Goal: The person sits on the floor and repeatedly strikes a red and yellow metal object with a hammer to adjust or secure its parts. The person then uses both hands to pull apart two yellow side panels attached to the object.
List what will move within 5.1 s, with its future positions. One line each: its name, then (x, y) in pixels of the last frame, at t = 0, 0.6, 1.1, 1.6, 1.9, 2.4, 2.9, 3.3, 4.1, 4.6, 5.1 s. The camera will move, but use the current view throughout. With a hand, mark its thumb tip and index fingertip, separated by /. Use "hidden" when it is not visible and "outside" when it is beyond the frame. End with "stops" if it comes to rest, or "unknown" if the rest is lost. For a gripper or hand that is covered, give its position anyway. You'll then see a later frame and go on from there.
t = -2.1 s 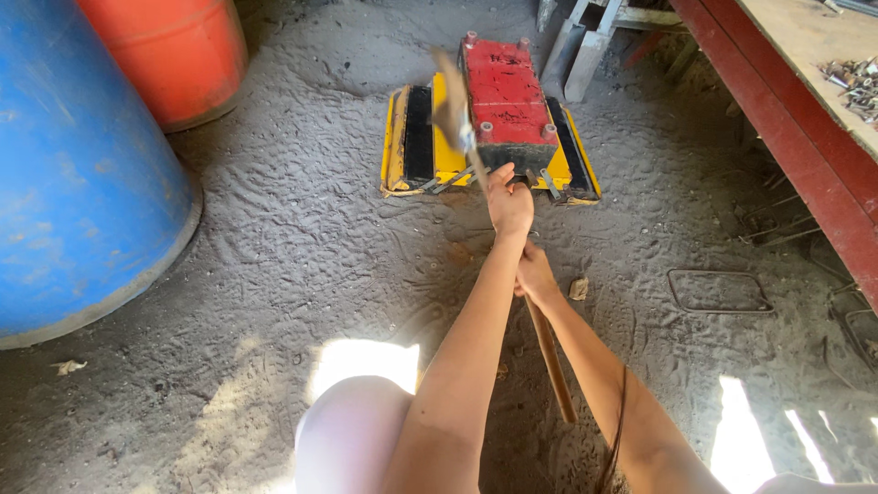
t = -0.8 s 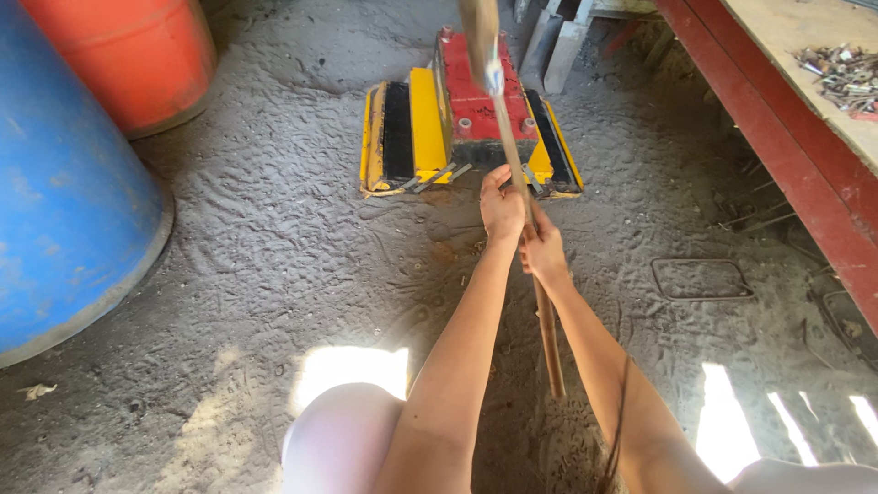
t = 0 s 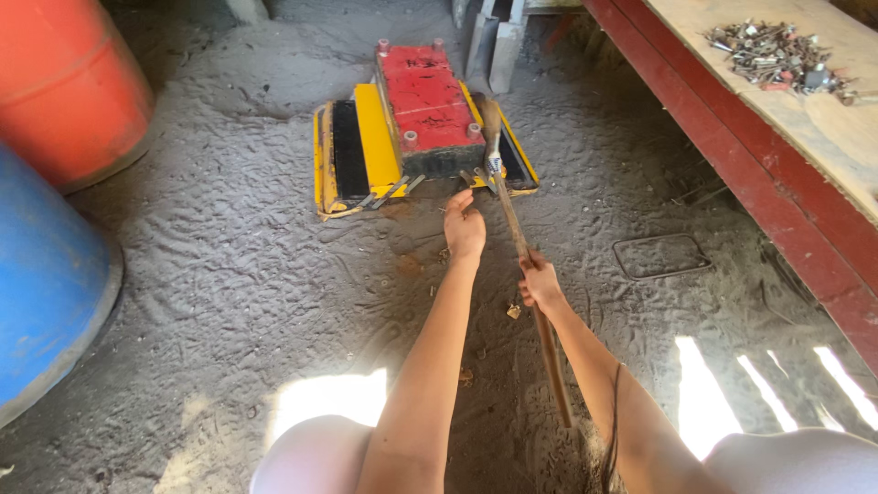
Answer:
wooden-handled broom: (514, 231) (530, 224) (614, 85) outside outside outside outside outside outside outside hidden
left hand: (470, 214)/(469, 195) (476, 229)/(476, 214) (553, 207)/(559, 217) (640, 111)/(634, 117) (708, 74)/(699, 82) (742, 77)/(734, 66) (670, 120)/(663, 106) (493, 190)/(486, 178) (406, 272)/(398, 268) (415, 242)/(408, 242) (403, 221)/(400, 224)
right hand: (522, 258)/(520, 247) (534, 257)/(539, 244) (576, 159)/(588, 139) (620, 72)/(634, 61) (715, 12)/outside (857, 15)/outside (850, 37)/(859, 22) (607, 86)/(603, 75) (493, 213)/(483, 207) (545, 228)/(534, 213) (512, 223)/(500, 209)

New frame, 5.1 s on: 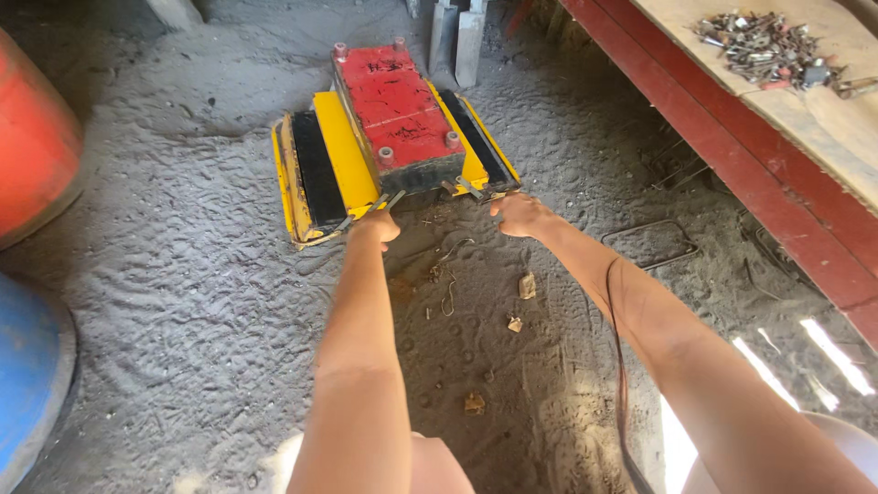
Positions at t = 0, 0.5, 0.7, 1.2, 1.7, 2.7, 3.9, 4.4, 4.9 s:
left hand: (389, 230)/(386, 231) (397, 219)/(389, 211) (392, 212)/(387, 209) (364, 210)/(358, 209) (365, 207)/(361, 203) (364, 210)/(357, 203) (413, 187)/(410, 187) stops
right hand: (506, 229)/(493, 212) (432, 213)/(422, 200) (431, 221)/(429, 206) (422, 196)/(424, 196) (422, 186)/(421, 186) (419, 180)/(420, 180) (509, 192)/(513, 199) (506, 194)/(512, 198) (505, 177)/(511, 176)

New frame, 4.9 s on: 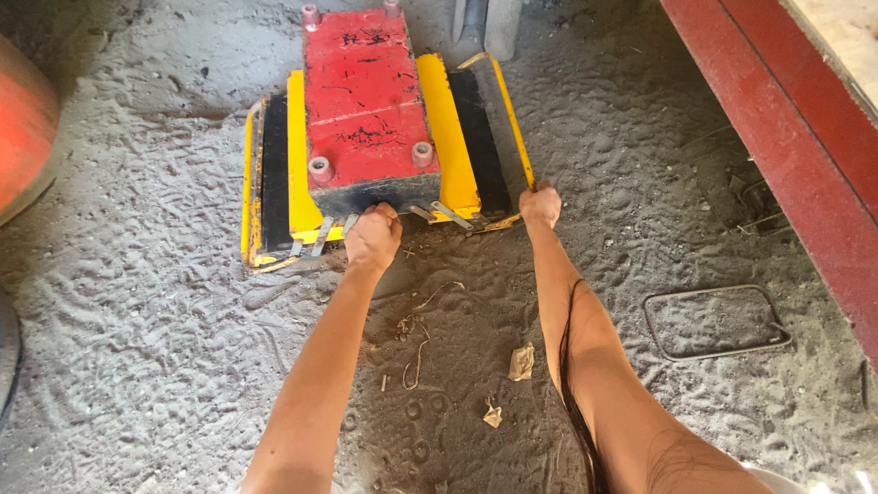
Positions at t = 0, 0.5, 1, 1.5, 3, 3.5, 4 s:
red, yellow and black metal cantilever toolbox: (373, 130) (372, 133) (366, 125) (355, 119) (340, 111) (333, 117) (335, 118)
left hand: (396, 221)/(393, 216) (405, 234)/(389, 212) (392, 205)/(377, 195) (369, 180)/(359, 192) (369, 167)/(364, 172) (436, 156)/(431, 156) (469, 159)/(443, 165)
right hand: (527, 191)/(535, 189) (515, 172)/(513, 163) (514, 140)/(511, 147) (492, 124)/(493, 133) (458, 103)/(456, 119) (438, 127)/(446, 137) (453, 122)/(459, 150)

